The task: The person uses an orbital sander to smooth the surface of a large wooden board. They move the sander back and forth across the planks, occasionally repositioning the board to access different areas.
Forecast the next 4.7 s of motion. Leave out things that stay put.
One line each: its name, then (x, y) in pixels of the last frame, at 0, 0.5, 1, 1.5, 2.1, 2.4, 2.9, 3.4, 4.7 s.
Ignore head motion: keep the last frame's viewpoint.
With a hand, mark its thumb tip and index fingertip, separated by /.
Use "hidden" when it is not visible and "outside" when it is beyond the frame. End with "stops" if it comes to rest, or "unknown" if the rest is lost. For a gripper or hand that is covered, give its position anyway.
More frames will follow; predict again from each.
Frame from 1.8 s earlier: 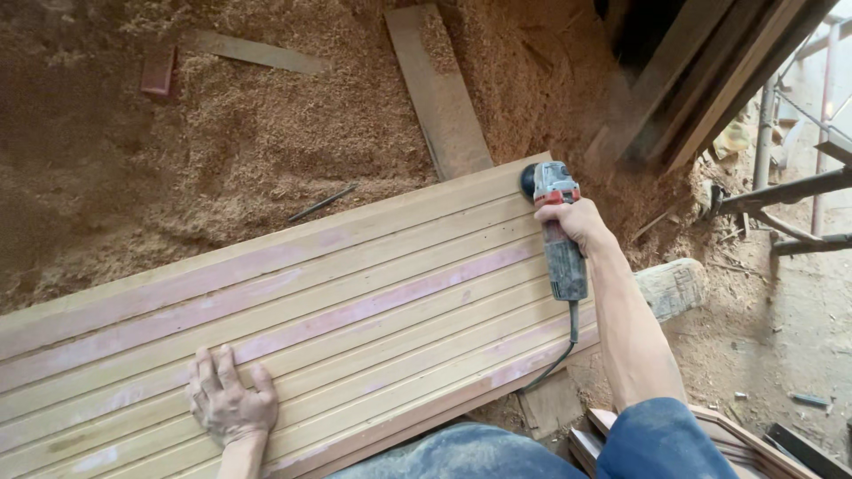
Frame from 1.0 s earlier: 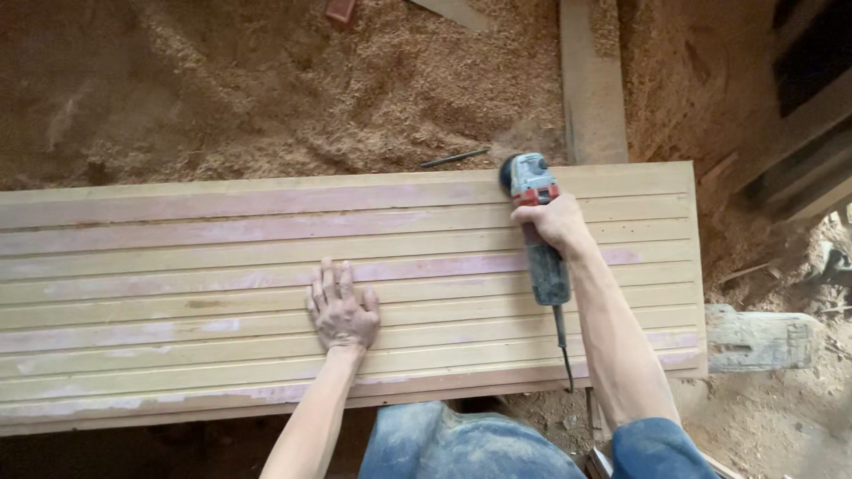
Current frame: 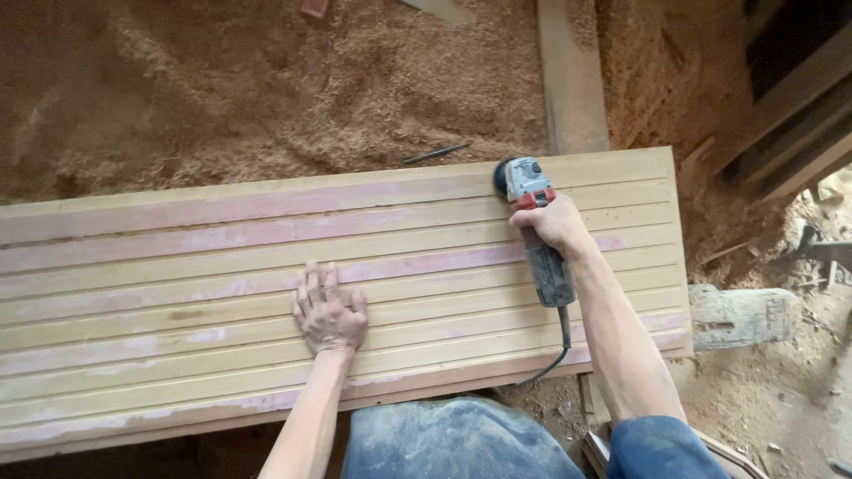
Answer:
grey and red corded sander: (538, 229) (657, 213) (531, 254) (397, 242) (654, 226) (619, 224) (396, 241) (457, 240) (543, 263)
left hand: (355, 290)/(329, 264) (358, 291)/(333, 266) (349, 301)/(334, 292) (288, 333)/(292, 319) (364, 293)/(329, 265) (365, 293)/(343, 262) (360, 289)/(318, 264) (361, 288)/(323, 264) (363, 287)/(324, 261)
right hand: (514, 221)/(520, 215) (638, 195)/(642, 190) (509, 243)/(520, 237) (376, 245)/(396, 223) (638, 209)/(644, 209) (603, 208)/(606, 201) (370, 240)/(381, 225) (435, 238)/(447, 228) (523, 253)/(527, 239)

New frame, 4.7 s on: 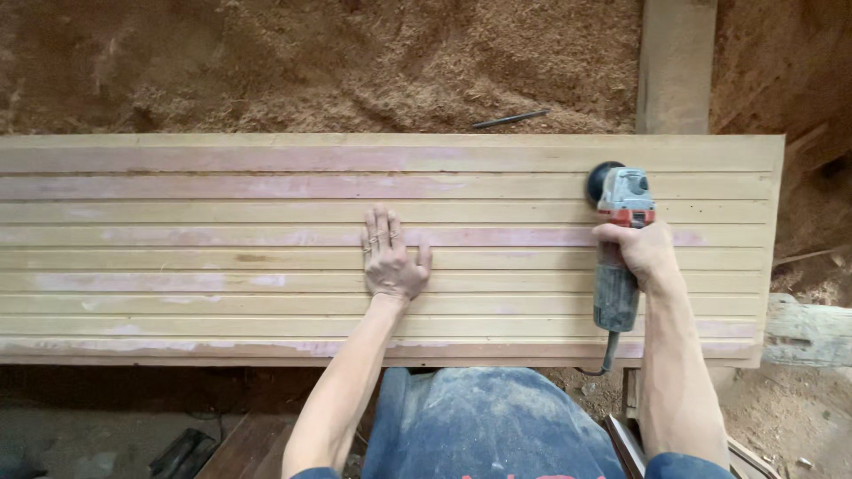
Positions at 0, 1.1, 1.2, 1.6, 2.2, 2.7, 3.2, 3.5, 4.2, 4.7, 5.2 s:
grey and red corded sander: (619, 245) (644, 244) (679, 242) (783, 261) (645, 251) (496, 241) (710, 257) (773, 257) (621, 228) (433, 221) (599, 238)
left hand: (424, 242)/(389, 212) (414, 244)/(401, 213) (417, 246)/(404, 217) (421, 244)/(411, 218) (417, 247)/(405, 218) (410, 242)/(397, 209) (420, 240)/(408, 212) (423, 245)/(412, 218) (415, 240)/(398, 208) (413, 236)/(376, 207) (412, 242)/(379, 210)
right hand: (598, 231)/(604, 217) (618, 232)/(626, 217) (656, 225)/(665, 217) (767, 239)/(771, 239) (623, 237)/(636, 228) (472, 239)/(496, 222) (685, 241)/(693, 232) (757, 236)/(765, 233) (597, 216)/(606, 210) (409, 222)/(431, 208) (577, 230)/(595, 221)

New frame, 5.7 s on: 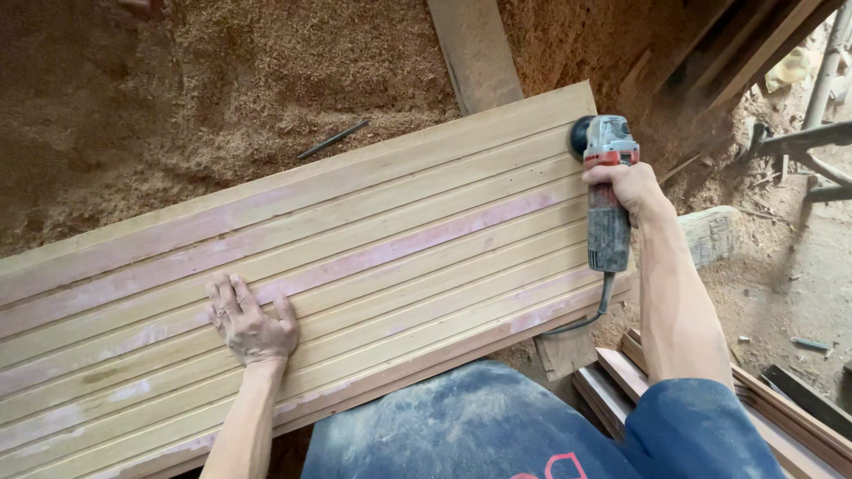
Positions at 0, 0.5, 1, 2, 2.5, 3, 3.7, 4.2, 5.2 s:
grey and red corded sander: (606, 192) (476, 213) (261, 262) (557, 161) (378, 202) (216, 262) (493, 182) (575, 169) (308, 297)
left hand: (280, 294)/(236, 277) (275, 293)/(227, 274) (273, 289)/(223, 273) (263, 296)/(218, 279) (264, 294)/(217, 277) (259, 295)/(212, 279) (262, 295)/(220, 279) (257, 299)/(216, 286) (248, 295)/(216, 275)
right hand: (588, 176)/(592, 171) (453, 207)/(461, 199) (231, 272)/(249, 248) (538, 146)/(541, 138) (352, 200)/(356, 188) (186, 270)/(200, 252) (468, 173)/(476, 166) (554, 156)/(559, 151) (279, 306)/(300, 283)

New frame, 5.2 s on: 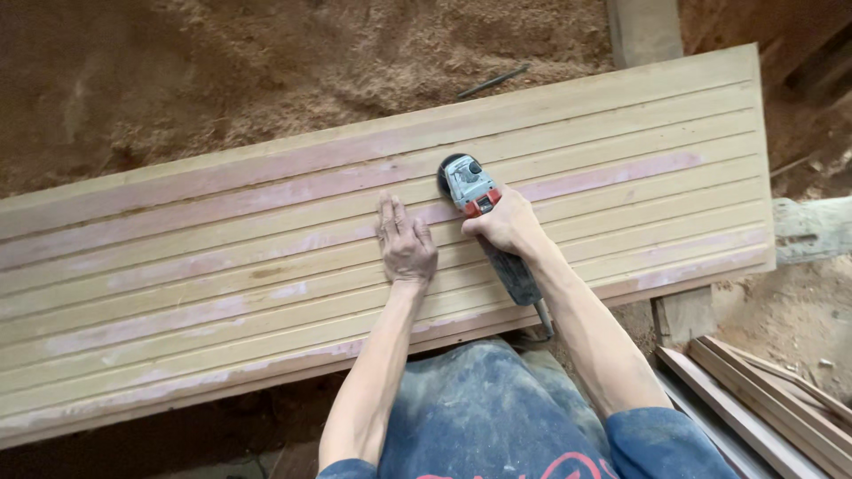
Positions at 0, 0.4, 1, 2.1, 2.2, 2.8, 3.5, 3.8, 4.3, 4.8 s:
grey and red corded sander: (490, 226) (600, 218) (761, 197) (530, 217) (509, 219) (563, 219) (694, 200) (597, 203) (468, 220) (564, 217)
right hand: (465, 229)/(480, 214) (580, 215)/(592, 201) (741, 182)/(746, 176) (507, 219)/(515, 208) (484, 219)/(493, 207) (540, 218)/(546, 205) (672, 188)/(674, 178) (574, 200)/(581, 189) (441, 222)/(459, 202) (544, 213)/(560, 201)

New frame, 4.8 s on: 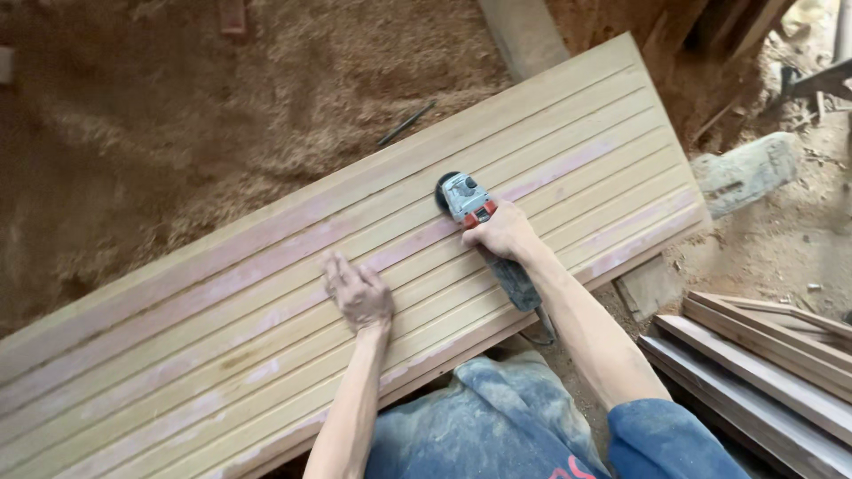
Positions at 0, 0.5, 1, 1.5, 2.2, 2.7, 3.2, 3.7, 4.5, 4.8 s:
grey and red corded sander: (489, 239) (640, 170) (640, 189) (480, 278) (507, 258) (652, 191) (628, 198) (474, 271) (583, 226) (675, 190)
left hand: (362, 267)/(337, 254) (369, 270)/(343, 260) (364, 274)/(338, 261) (357, 281)/(333, 265) (371, 284)/(335, 268) (370, 285)/(337, 273) stops
right hand: (468, 241)/(483, 225) (617, 159)/(626, 156) (619, 180)/(622, 173) (457, 282)/(471, 254) (487, 260)/(499, 240) (628, 185)/(629, 175) (606, 193)/(610, 185) (451, 276)/(465, 249) (560, 225)/(567, 213) (652, 183)/(653, 175)

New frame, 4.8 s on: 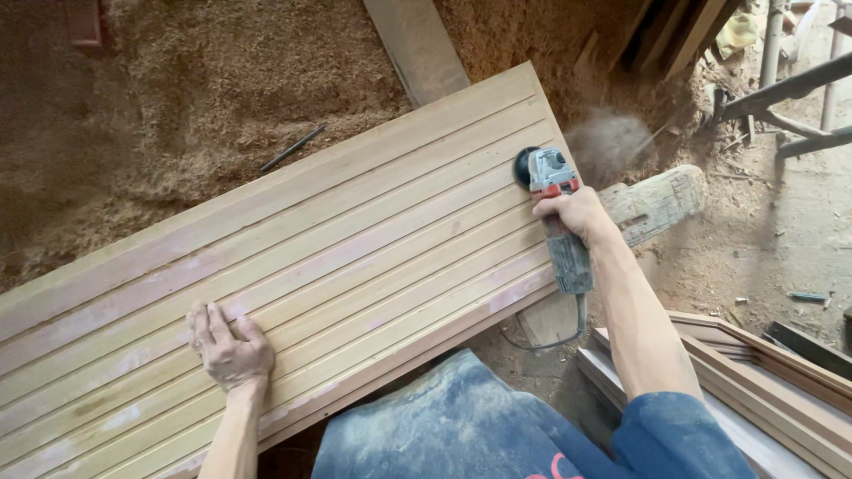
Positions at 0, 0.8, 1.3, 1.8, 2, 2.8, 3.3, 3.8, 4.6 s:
grey and red corded sander: (559, 218) (401, 270) (262, 342) (424, 289) (486, 253) (535, 254) (329, 349) (357, 327) (559, 246)
left hand: (242, 318)/(212, 306) (229, 320)/(201, 308) (188, 341)/(167, 322) (262, 312)/(225, 292) (309, 299)/(265, 273) (327, 297)/(291, 268) (212, 338)/(188, 319) (217, 336)/(190, 321) (235, 329)/(207, 314)
right hand: (537, 211)/(541, 202) (378, 273)/(387, 258) (234, 353)/(255, 319) (397, 286)/(409, 272) (463, 248)/(469, 238) (513, 246)/(516, 235) (299, 358)/(326, 325) (333, 335)/(356, 307) (539, 233)/(545, 223)

